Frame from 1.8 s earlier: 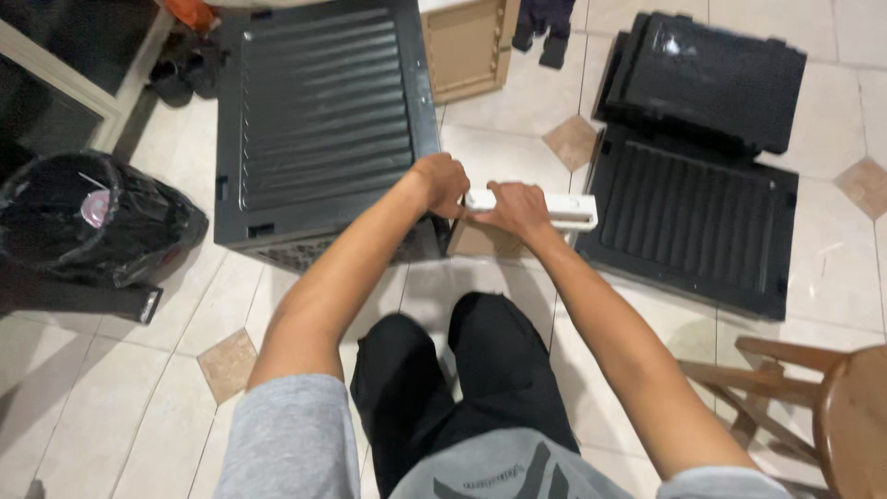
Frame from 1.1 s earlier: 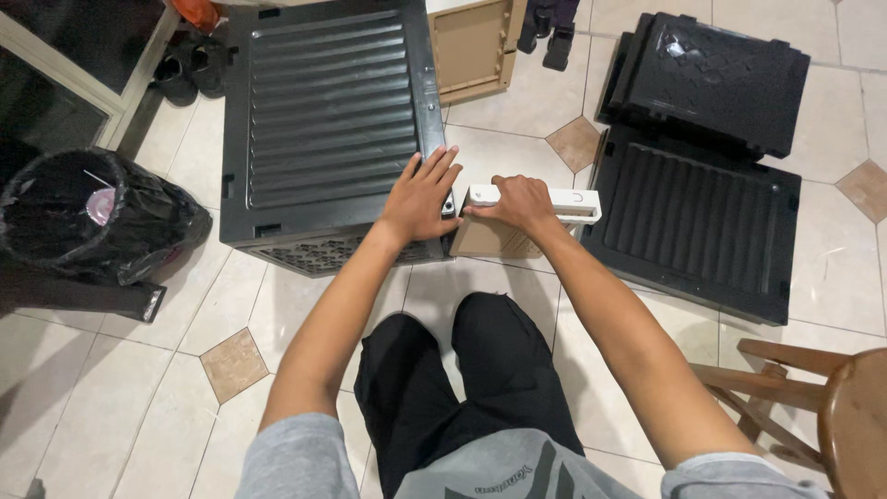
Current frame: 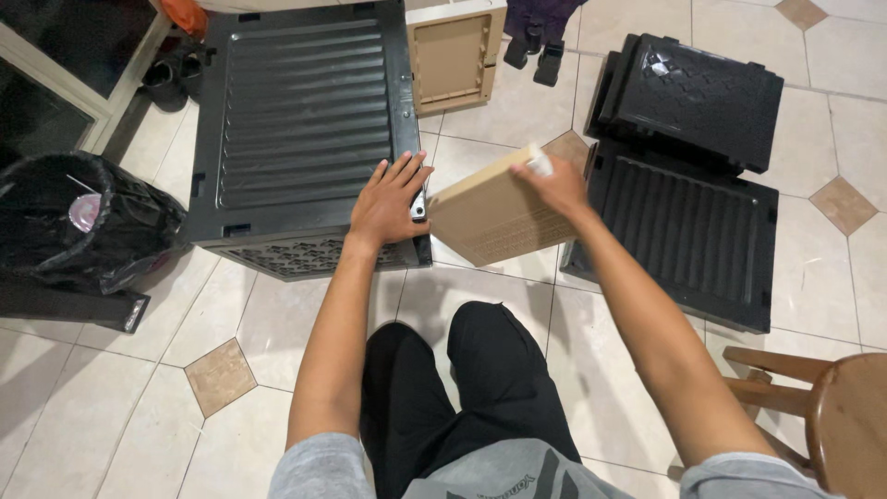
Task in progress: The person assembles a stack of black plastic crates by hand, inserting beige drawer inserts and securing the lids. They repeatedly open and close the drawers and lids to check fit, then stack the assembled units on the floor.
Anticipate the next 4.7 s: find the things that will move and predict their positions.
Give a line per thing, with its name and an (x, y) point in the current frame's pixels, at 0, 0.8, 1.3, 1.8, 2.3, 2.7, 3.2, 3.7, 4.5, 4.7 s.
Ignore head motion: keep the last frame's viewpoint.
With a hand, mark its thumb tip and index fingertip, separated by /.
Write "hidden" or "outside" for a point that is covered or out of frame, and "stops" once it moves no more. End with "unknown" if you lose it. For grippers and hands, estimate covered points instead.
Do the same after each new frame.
black plastic crate: (308, 139) (289, 134) (291, 157) stops
beige door panel with white handle: (502, 211) (526, 211) (503, 253) (496, 284) (458, 286) (358, 341) (201, 476) outside (78, 489) (60, 482)
left hand: (430, 225)/(431, 168) (417, 197)/(417, 185) (423, 254)/(416, 236) (405, 291)/(404, 270) (368, 344)/(364, 315) (274, 438)/(265, 405) outside outside outside outside
right hand: (514, 169)/(527, 173) (620, 160)/(580, 171) (581, 207)/(558, 212) (588, 256)/(570, 245) (619, 315)/(567, 285) (483, 315)/(470, 279) (300, 396)/(294, 383) (174, 439)/(182, 414) (125, 430)/(126, 411) (115, 418)/(118, 407)

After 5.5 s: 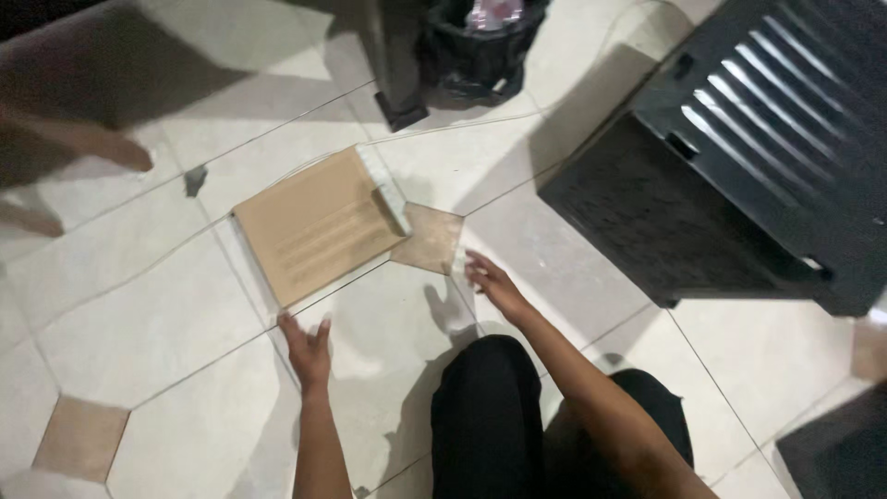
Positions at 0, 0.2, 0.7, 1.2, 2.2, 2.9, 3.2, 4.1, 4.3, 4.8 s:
black plastic crate: (741, 166) (741, 166) (741, 166) (807, 137) (769, 153) (777, 153) (790, 149) (768, 132) (783, 128) (818, 139)
beige door panel with lock and white handle: outside outside outside outside outside outside outside (737, 345) (742, 341) (816, 338)
left hand: (327, 320)/(280, 313) (373, 339)/(332, 328) (586, 309)/(565, 270) (789, 292)/(742, 271) (683, 245)/(636, 218) (626, 189)/(588, 171) (622, 142)/(575, 147) (712, 155)/(668, 163) (767, 194)/(716, 196) (842, 246)/(803, 233)
right hand: (471, 271)/(470, 253) (597, 330)/(585, 314) (865, 323)/(831, 303) (847, 241)/(831, 233) (729, 238)/(713, 240) (832, 219)/(793, 222) (824, 233)/(775, 233) (848, 334)/outside (857, 336)/outside outside

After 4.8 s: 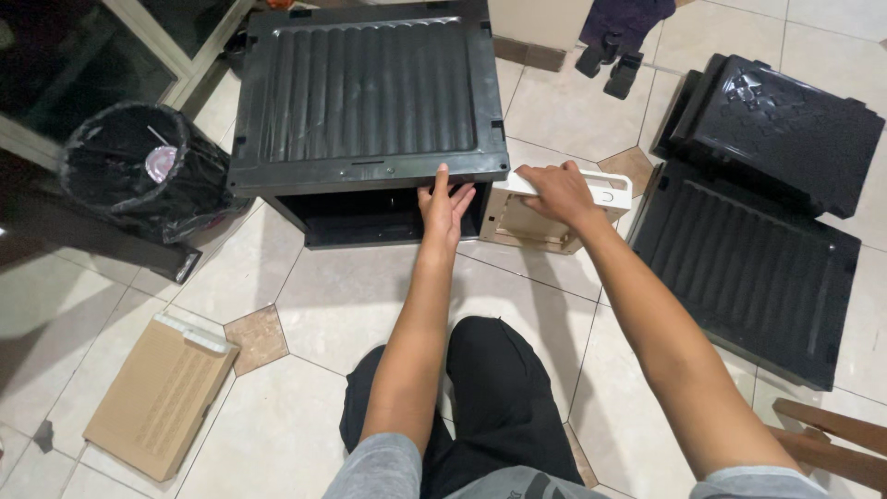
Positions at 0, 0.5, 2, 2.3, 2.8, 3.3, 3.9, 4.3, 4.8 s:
black plastic crate: (369, 118) (352, 107) (334, 133) (331, 129) (334, 133) (331, 133) (328, 132) (333, 124) (330, 113)
beige door panel with lock and white handle: (549, 212) (575, 199) (457, 250) (460, 246) (459, 242) (465, 251) (464, 248) (475, 249) (494, 278)
left hand: (443, 169)/(438, 169) (428, 180)/(411, 175) (383, 183)/(400, 178) (394, 171)/(409, 163) (391, 168)/(408, 163) (389, 170)/(406, 161) (390, 171)/(389, 168) (395, 164)/(379, 169) (398, 153)/(400, 168)
right hand: (523, 201)/(520, 177) (499, 201)/(492, 190) (425, 228)/(452, 212) (418, 227)/(451, 211) (422, 226)/(451, 210) (446, 214)/(465, 203) (439, 234)/(466, 210) (453, 226)/(476, 195) (505, 195)/(536, 161)

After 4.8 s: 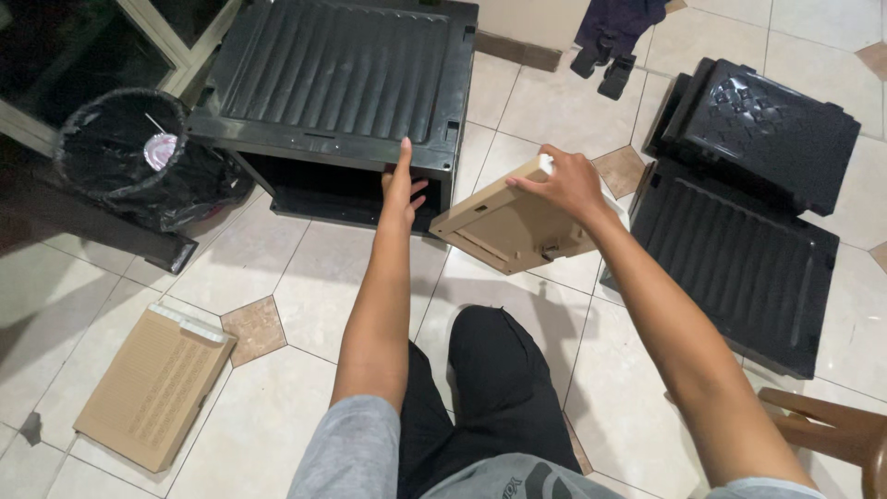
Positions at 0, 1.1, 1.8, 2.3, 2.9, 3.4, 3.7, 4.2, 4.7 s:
black plastic crate: (341, 100) (327, 157) stops
beige door panel with lock and white handle: (524, 219) (476, 240) (446, 244) (455, 238) (444, 255) (446, 256) (467, 263) (481, 295) (456, 306)
left hand: (406, 143)/(405, 159) (393, 264)/(398, 246) (359, 259)/(368, 249) (358, 262)/(371, 250) (351, 269)/(361, 259) (368, 280)/(361, 257) (376, 313)/(381, 265) (355, 283)/(358, 270) (347, 283)/(370, 274)
right hand: (510, 184)/(541, 153) (555, 162)/(538, 168) (530, 229)/(517, 217) (540, 205)/(531, 181) (531, 235)/(513, 225) (531, 246)/(513, 240) (568, 242)/(525, 232) (577, 252)/(558, 258) (539, 271)/(523, 210)

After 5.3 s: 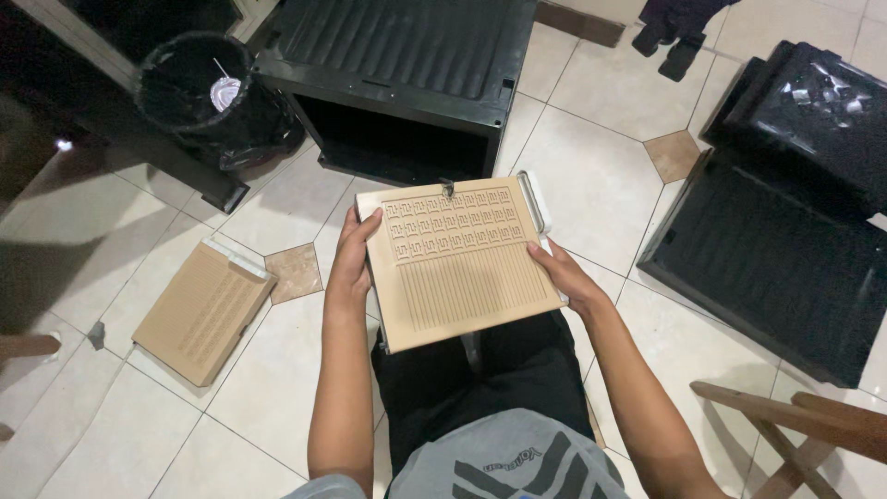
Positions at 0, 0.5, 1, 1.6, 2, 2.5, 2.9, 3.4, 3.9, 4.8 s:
beige door panel with lock and white handle: (463, 261) (461, 233) (460, 241) (452, 206) (440, 240) (459, 249) (402, 278) (311, 317) (269, 342) (204, 364)
left hand: (379, 211)/(375, 196) (370, 219)/(381, 209) (381, 251)/(384, 234) (440, 286)/(421, 273) (469, 315)/(475, 302) (408, 283)/(363, 259) (358, 304)/(352, 290) (307, 366)/(327, 354) (309, 418)/(301, 373) (194, 433)/(192, 432)
right hand: (530, 244)/(529, 236) (533, 212)/(534, 204) (534, 214)/(542, 183) (517, 208)/(491, 198) (490, 203)/(480, 205) (517, 227)/(497, 227) (453, 241)/(435, 239) (316, 232)/(314, 233) (282, 241)/(279, 250) (289, 321)/(278, 298)

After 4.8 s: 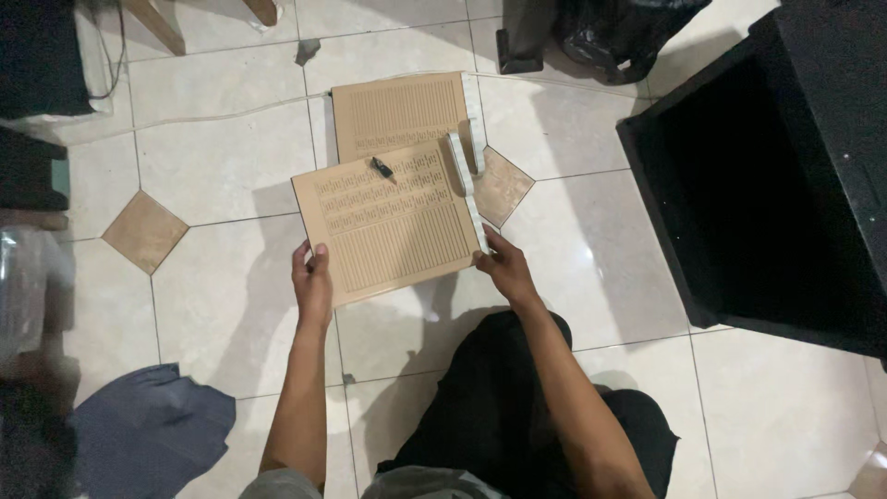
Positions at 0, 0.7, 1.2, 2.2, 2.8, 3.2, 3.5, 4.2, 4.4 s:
black plastic crate: (776, 187) (776, 187) (776, 187) (776, 187) (776, 187) (842, 131) (825, 149) (830, 215) (823, 222)
beige door panel with lock and white handle: (391, 219) (392, 117) (395, 112) (420, 133) stops
left hand: (322, 250)/(316, 242) (325, 142)/(320, 134) (334, 140)/(326, 128) (501, 222)/(502, 191) (761, 174)/(744, 167) (799, 158)/(779, 156) (778, 153)/(751, 151) (789, 262)/(766, 244) (762, 280)/(752, 264)
right hand: (475, 255)/(482, 224) (452, 166)/(471, 137) (457, 170)/(463, 140) (856, 342)/(821, 314) outside/(872, 297) (884, 291)/(883, 289) outside (838, 323)/(813, 303) (830, 323)/(812, 308)

